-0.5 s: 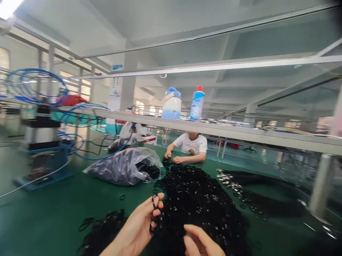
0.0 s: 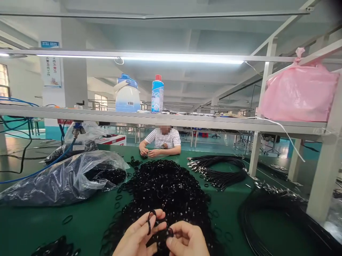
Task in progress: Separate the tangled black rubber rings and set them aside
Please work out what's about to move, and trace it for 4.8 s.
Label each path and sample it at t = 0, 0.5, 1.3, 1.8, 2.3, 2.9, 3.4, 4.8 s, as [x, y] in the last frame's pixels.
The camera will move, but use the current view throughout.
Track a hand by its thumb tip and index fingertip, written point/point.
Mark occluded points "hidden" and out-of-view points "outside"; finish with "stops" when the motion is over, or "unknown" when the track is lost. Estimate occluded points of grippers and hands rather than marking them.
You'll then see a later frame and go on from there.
small bunch of black rubber rings: [153, 226] [156, 228] [160, 232] hidden hidden [161, 235] [159, 235] [162, 242]
black rubber ring: [169, 235] [173, 233] [182, 233] [183, 231] [174, 240] [175, 246] [182, 238] [183, 237]
right hand: [165, 239]/[165, 236] [168, 233]/[169, 235] [176, 223]/[175, 225] [175, 222]/[178, 226] [167, 239]/[170, 236] [169, 239]/[171, 239] [180, 236]/[178, 238] [177, 232]/[185, 228]

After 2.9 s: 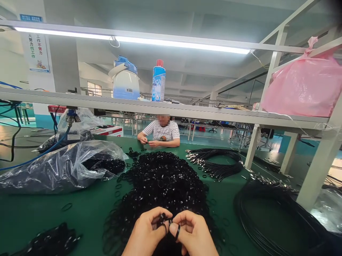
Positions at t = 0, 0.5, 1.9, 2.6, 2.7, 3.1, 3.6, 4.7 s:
small bunch of black rubber rings: [162, 222] [161, 222] [164, 228] [168, 231] [166, 229] [161, 226] [156, 219] [170, 216]
black rubber ring: [176, 231] [183, 224] [184, 223] [187, 221] [186, 222] [191, 217] hidden hidden
left hand: [169, 225]/[173, 223] [174, 218]/[173, 227] [164, 226]/[178, 216] [161, 233]/[176, 235] [163, 232]/[174, 233] [162, 225]/[168, 226] [164, 216]/[169, 202] [179, 211]/[180, 206]
right hand: [171, 225]/[172, 225] [181, 223]/[179, 224] [179, 219]/[186, 215] [184, 219]/[189, 220] [183, 218]/[188, 220] [193, 217]/[192, 216] [201, 236]/[184, 234] [188, 211]/[185, 213]

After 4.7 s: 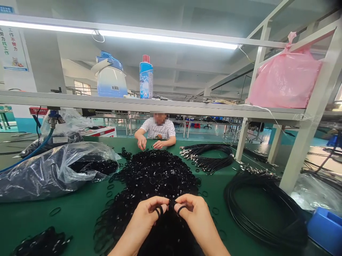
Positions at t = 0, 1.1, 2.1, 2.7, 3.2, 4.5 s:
small bunch of black rubber rings: [160, 211] [159, 218] [157, 217] [151, 217] [152, 221] [150, 222]
left hand: [168, 206]/[170, 201] [166, 212]/[167, 204] [161, 214]/[165, 217] [150, 220]/[161, 214] [159, 217]/[162, 218] [144, 229]/[152, 235]
right hand: [177, 205]/[174, 207] [173, 207]/[174, 204] [173, 211]/[170, 216] [190, 218]/[182, 222] [186, 225]/[175, 228] [165, 252]/[160, 253]

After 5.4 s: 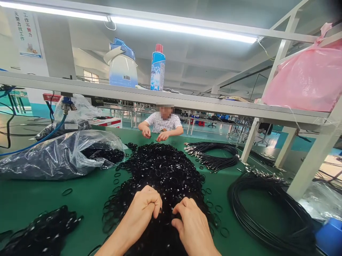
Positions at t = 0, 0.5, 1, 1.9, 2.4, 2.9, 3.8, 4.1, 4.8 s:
small bunch of black rubber rings: [159, 209] [160, 204] [164, 212] [163, 216] [152, 202] [154, 205] [157, 205] [157, 207] [155, 205]
left hand: [152, 209]/[154, 220] [165, 202]/[172, 203] [170, 209]/[169, 214] [170, 216]/[166, 216] [158, 200]/[156, 204] [150, 208]/[162, 214] [157, 206]/[167, 205] [155, 213]/[172, 200] [154, 206]/[162, 204]
right hand: [180, 219]/[174, 217] [178, 207]/[176, 207] [175, 207]/[173, 206] [171, 206]/[173, 213] [187, 200]/[189, 208] [175, 218]/[168, 220] [170, 230]/[167, 229] [173, 212]/[174, 210] [175, 206]/[176, 207]

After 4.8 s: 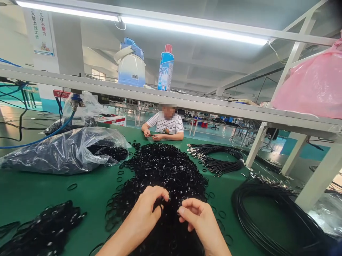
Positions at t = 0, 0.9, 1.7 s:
right hand: [179, 208]/[180, 209] [185, 209]/[184, 215] [163, 247]/[154, 245]

